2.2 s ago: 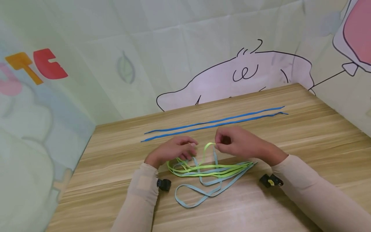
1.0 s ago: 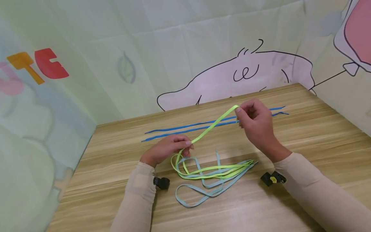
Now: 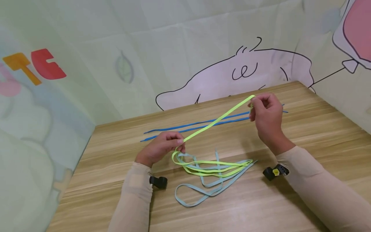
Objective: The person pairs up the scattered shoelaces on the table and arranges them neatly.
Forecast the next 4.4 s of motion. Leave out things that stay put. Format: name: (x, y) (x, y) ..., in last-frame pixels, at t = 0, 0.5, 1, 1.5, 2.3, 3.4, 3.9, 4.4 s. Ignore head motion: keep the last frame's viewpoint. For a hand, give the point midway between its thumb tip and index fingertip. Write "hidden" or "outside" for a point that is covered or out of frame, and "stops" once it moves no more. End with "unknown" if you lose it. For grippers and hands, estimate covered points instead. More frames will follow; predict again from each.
neon yellow shoelace: (194, 135) (197, 133) (199, 129) (201, 122) (202, 117) (202, 114) (202, 117) (202, 113)
left hand: (177, 144) (174, 143) (168, 141) (160, 135) (150, 129) (142, 127) (141, 125) (140, 124)
right hand: (245, 100) (252, 99) (255, 100) (257, 101) (260, 101) (265, 101) (263, 99) (258, 102)

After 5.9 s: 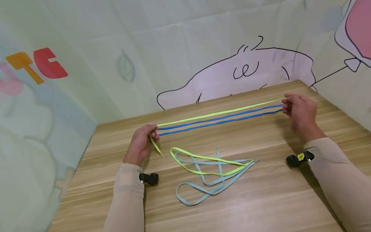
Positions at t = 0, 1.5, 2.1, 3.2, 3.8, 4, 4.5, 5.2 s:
neon yellow shoelace: (211, 115) (220, 122) (221, 125) (220, 127) stops
left hand: (151, 127) (148, 132) (148, 135) (145, 135) (140, 133) (139, 133) (148, 127) (173, 151)
right hand: (277, 97) (284, 102) (282, 102) (281, 103) (286, 100) (286, 99) (269, 101) (251, 106)

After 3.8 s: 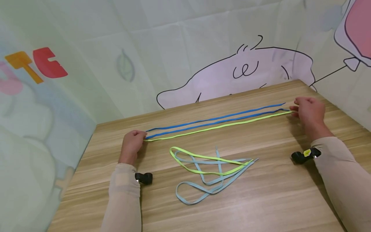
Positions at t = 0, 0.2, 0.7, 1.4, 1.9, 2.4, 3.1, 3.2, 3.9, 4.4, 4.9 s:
neon yellow shoelace: (170, 150) (170, 150) (170, 150) (174, 151) (175, 142) (175, 135) (191, 144) (191, 146) (189, 150) (186, 139) (193, 126)
left hand: (140, 133) (139, 132) (147, 127) (172, 150) (174, 141) (173, 130) (192, 136) (194, 139) (191, 142) (185, 133) (176, 127)
right hand: (285, 99) (286, 99) (269, 100) (250, 106) (235, 117) (227, 127) (218, 143) (216, 145) (215, 144) (226, 131) (238, 117)

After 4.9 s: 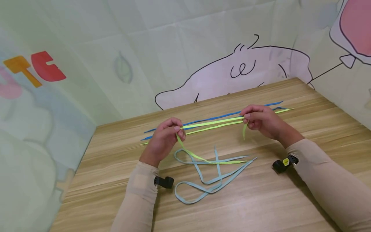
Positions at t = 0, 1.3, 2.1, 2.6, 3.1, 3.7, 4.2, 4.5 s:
neon yellow shoelace: (191, 126) (200, 115) (204, 113) (203, 114) (203, 114) (208, 113) (210, 114) (213, 117)
left hand: (174, 128) (153, 120) (145, 117) (141, 118) (137, 120) (141, 121) (145, 124) (149, 128)
right hand: (235, 116) (246, 108) (251, 104) (251, 104) (253, 103) (257, 100) (260, 100) (263, 100)

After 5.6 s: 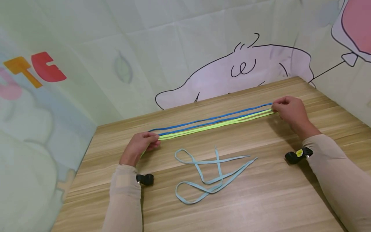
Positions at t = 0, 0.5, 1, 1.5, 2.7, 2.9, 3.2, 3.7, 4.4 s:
left hand: (153, 137) (153, 138) (153, 139) (152, 142) (150, 144) (150, 144) (150, 145) (148, 141) (151, 137)
right hand: (265, 106) (266, 109) (266, 111) (267, 111) (266, 112) (266, 112) (269, 112) (269, 111) (254, 111)

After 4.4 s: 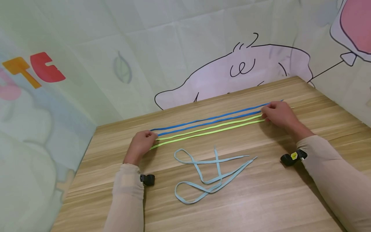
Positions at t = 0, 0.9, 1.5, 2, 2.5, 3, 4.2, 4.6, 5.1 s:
light blue shoelace: (191, 157) (191, 157) (191, 157) (191, 157) (192, 156) (188, 144) (186, 143) (184, 141) (182, 138)
left hand: (150, 137) (168, 140) (176, 150) (175, 149) (174, 151) (173, 141) (176, 145) (174, 144) (174, 142)
right hand: (253, 111) (224, 131) (222, 150) (226, 155) (228, 155) (229, 156) (232, 122) (237, 112) (241, 108)

